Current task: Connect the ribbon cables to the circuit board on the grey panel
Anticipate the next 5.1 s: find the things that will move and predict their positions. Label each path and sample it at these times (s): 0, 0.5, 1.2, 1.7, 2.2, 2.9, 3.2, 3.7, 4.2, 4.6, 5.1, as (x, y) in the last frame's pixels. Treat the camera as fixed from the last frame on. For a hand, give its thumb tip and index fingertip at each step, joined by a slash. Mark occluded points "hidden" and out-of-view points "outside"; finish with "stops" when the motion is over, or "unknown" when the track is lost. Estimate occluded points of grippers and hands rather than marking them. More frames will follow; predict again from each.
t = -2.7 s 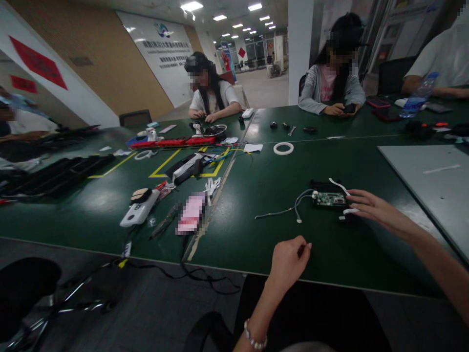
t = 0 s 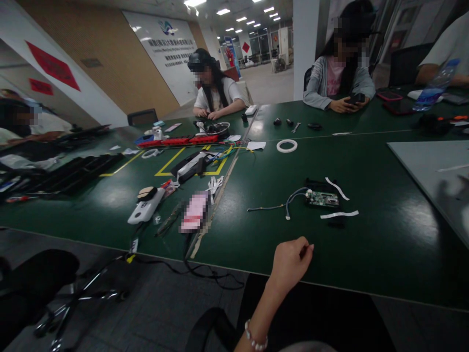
green circuit board on black bracket with cables: (323, 198) (323, 198) (323, 198) (323, 198) (323, 198) (317, 199) (316, 199) (317, 199) (320, 193) (325, 188) (321, 192)
white tape strip: (454, 168) (417, 171) (380, 174) (328, 201) (293, 189) (289, 195) (290, 195) (290, 196) (284, 188) (289, 193) hidden
left hand: (310, 247)/(308, 256) (310, 247)/(307, 255) (319, 212)/(321, 215) (324, 187)/(331, 195) (296, 177)/(300, 180) (292, 182)/(298, 179) (294, 183)/(296, 179) (297, 184)/(298, 180) (289, 178)/(292, 172) (303, 170)/(310, 180) (306, 180)/(310, 186)

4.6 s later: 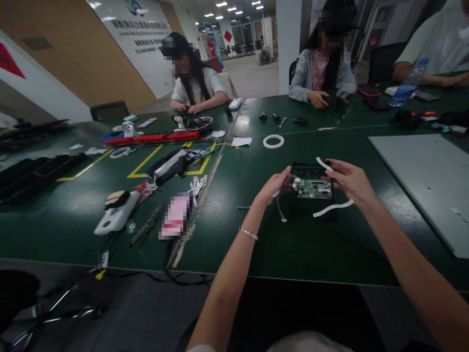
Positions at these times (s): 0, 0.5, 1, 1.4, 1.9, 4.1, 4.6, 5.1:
green circuit board on black bracket with cables: (312, 188) (310, 193) (294, 170) (296, 170) (296, 171) (286, 183) (291, 196) (297, 199)
grey metal panel: (431, 183) (431, 183) (431, 183) (431, 183) (431, 183) (355, 206) (333, 205) (327, 200)
left hand: (290, 168)/(297, 178) (294, 178)/(297, 184) (281, 169)/(284, 170) (281, 169)/(285, 169) (283, 169)/(286, 170) (271, 177)/(273, 180) (279, 187)/(278, 189) (285, 189)/(285, 193)
right hand: (326, 172)/(327, 160) (323, 177)/(323, 163) (338, 163)/(316, 169) (313, 186)/(310, 181) (310, 188)/(306, 183) (351, 234)/(336, 213) (341, 244)/(324, 222) (342, 231)/(326, 219)

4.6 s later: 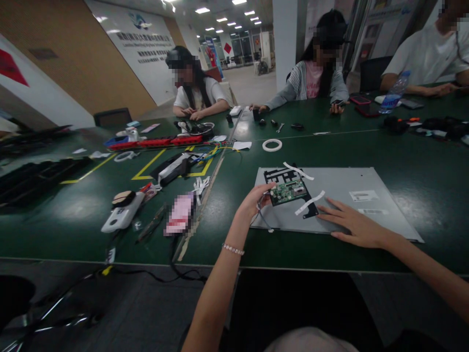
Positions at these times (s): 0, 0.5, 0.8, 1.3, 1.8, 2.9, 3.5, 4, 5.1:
green circuit board on black bracket with cables: (288, 192) (294, 194) (296, 193) (308, 189) (314, 189) stops
left hand: (277, 184)/(277, 186) (282, 187)/(283, 190) (286, 185)/(287, 188) (288, 176)/(291, 180) (301, 190)/(303, 179) (303, 191)/(304, 184) stops
right hand: (335, 235)/(319, 216) (335, 223)/(321, 214) (336, 183)/(324, 181) (318, 181)/(319, 176) (323, 182)/(326, 178) (323, 177)/(316, 173) (339, 196)/(331, 186) (340, 201)/(331, 189) (333, 224)/(338, 205)

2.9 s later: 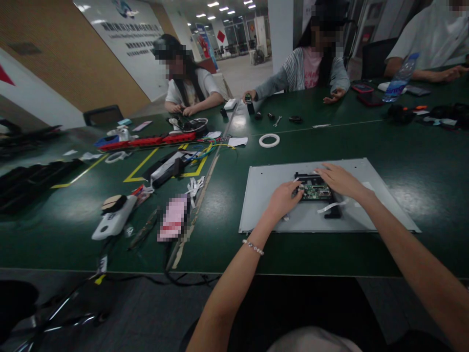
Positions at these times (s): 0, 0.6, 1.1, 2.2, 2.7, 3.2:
right hand: (324, 175)/(317, 170) (341, 196)/(332, 184) (343, 201)/(332, 188) (335, 227)/(340, 205) (327, 223)/(329, 207) (308, 228)/(318, 212)

